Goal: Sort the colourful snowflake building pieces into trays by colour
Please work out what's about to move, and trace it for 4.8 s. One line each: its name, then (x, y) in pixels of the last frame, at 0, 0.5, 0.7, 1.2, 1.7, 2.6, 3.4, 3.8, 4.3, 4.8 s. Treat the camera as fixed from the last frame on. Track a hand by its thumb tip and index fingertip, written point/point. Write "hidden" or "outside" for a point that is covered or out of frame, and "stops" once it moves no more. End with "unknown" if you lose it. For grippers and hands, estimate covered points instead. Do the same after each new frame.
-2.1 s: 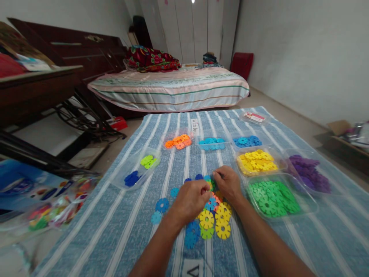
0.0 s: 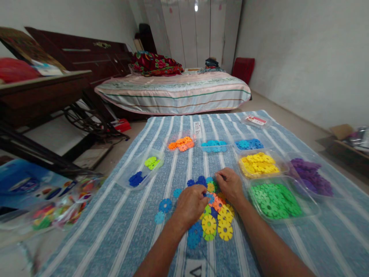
light blue snowflake piece: (209, 199) (211, 200) (214, 198) (220, 193) (228, 188) hidden hidden hidden hidden hidden
left hand: (206, 200)/(207, 200) (208, 202)/(209, 201) (210, 205)/(210, 207) (214, 199)/(216, 202) (222, 187)/(225, 190) (212, 148)/(215, 145) (238, 140)/(240, 138) (238, 145)/(241, 141) (240, 141)/(241, 140) (222, 132)/(220, 130)

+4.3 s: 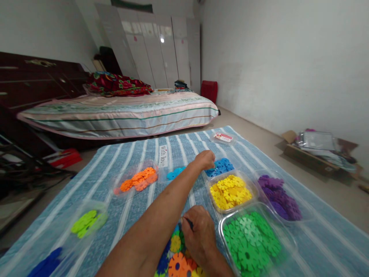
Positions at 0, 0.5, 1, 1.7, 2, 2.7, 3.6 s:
left hand: (212, 167)/(213, 166) (191, 161)/(190, 159) (151, 218)/(149, 219) outside outside outside outside
right hand: (187, 220)/(185, 226) (186, 220)/(186, 228) (188, 223)/(188, 229) stops

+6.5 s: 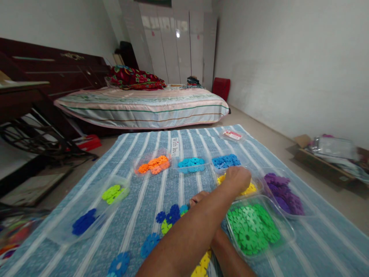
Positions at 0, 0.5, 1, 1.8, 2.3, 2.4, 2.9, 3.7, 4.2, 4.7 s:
small light blue snowflake piece: outside outside outside outside (122, 269) (127, 262) hidden hidden hidden hidden
blue snowflake piece: (119, 265) (119, 265) (119, 265) (119, 265) outside (134, 268) (153, 247) (196, 183) hidden hidden
left hand: (246, 179)/(246, 179) (231, 155)/(227, 157) (154, 210)/(154, 212) outside/(131, 267) (131, 269)/(129, 272) (134, 265)/(131, 267) (156, 245)/(156, 246) (144, 239)/(151, 235) (147, 239)/(154, 232) (149, 237)/(156, 230)

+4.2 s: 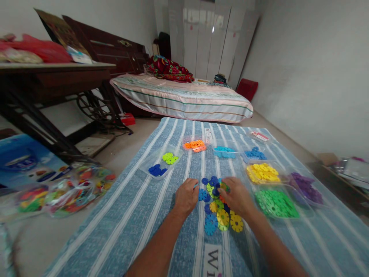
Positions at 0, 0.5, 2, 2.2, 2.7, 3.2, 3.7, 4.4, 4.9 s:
left hand: (196, 186)/(199, 184) (197, 185)/(200, 184) (202, 185)/(204, 184) (202, 186)/(204, 185) (203, 190)/(206, 190) (211, 195)/(210, 190) (207, 193)/(206, 191) (205, 183)/(204, 179) (208, 188)/(207, 182)
right hand: (220, 188)/(220, 182) (216, 200)/(216, 189) (211, 197)/(211, 187) (215, 200)/(216, 189) (224, 202)/(223, 195) (220, 208)/(219, 202) (219, 210)/(216, 209) (222, 192)/(224, 186) (222, 191)/(223, 188)

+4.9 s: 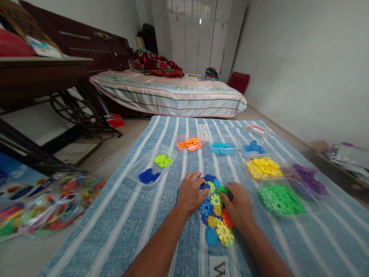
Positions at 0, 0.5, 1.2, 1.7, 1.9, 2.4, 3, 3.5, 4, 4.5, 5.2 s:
green snowflake piece: (221, 191) (232, 189) hidden hidden hidden hidden hidden hidden hidden hidden hidden
yellow snowflake piece: hidden (239, 221) (239, 216) (241, 216) (240, 218) (275, 165) hidden hidden hidden hidden hidden
yellow snowflake piece: hidden (232, 208) (232, 208) (232, 208) (232, 208) (232, 208) (232, 208) (232, 207) (232, 206) (238, 199) hidden
dark blue snowflake piece: (205, 187) (200, 185) (200, 183) stops
left hand: (208, 190)/(206, 184) (204, 188)/(204, 185) (200, 185)/(204, 182) stops
right hand: (223, 193)/(224, 189) (239, 191)/(238, 190) (238, 219)/(238, 205) (240, 219)/(241, 214) (241, 218)/(242, 220) (272, 164)/(271, 163) (237, 197)/(234, 194) (233, 210)/(229, 201) (232, 208)/(231, 204) (242, 194)/(246, 198) (230, 215)/(227, 202)

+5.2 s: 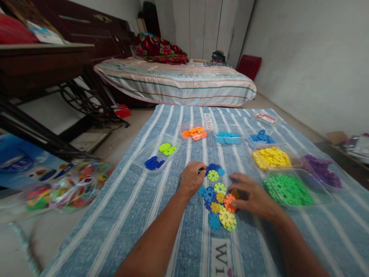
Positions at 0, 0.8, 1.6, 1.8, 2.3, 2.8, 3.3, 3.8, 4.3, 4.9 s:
orange snowflake piece: (230, 202) (233, 201) (214, 157) hidden hidden hidden hidden hidden hidden hidden
orange snowflake piece: hidden (229, 206) (229, 206) (229, 206) (231, 206) (220, 191) hidden hidden hidden hidden
left hand: (203, 172)/(207, 171) (202, 172)/(206, 172) (203, 172)/(207, 172) (203, 171)/(207, 172) (203, 171)/(207, 171) (202, 172)/(206, 172) (200, 172)/(205, 170) (197, 175)/(205, 171) (202, 176)/(203, 170) (202, 176)/(201, 177)
right hand: (232, 202)/(229, 190) (233, 196)/(236, 199) (213, 161)/(211, 161) (230, 199)/(225, 192) (237, 211)/(232, 207) (221, 189)/(227, 190) (209, 149)/(208, 150) (228, 161)/(226, 162) stops

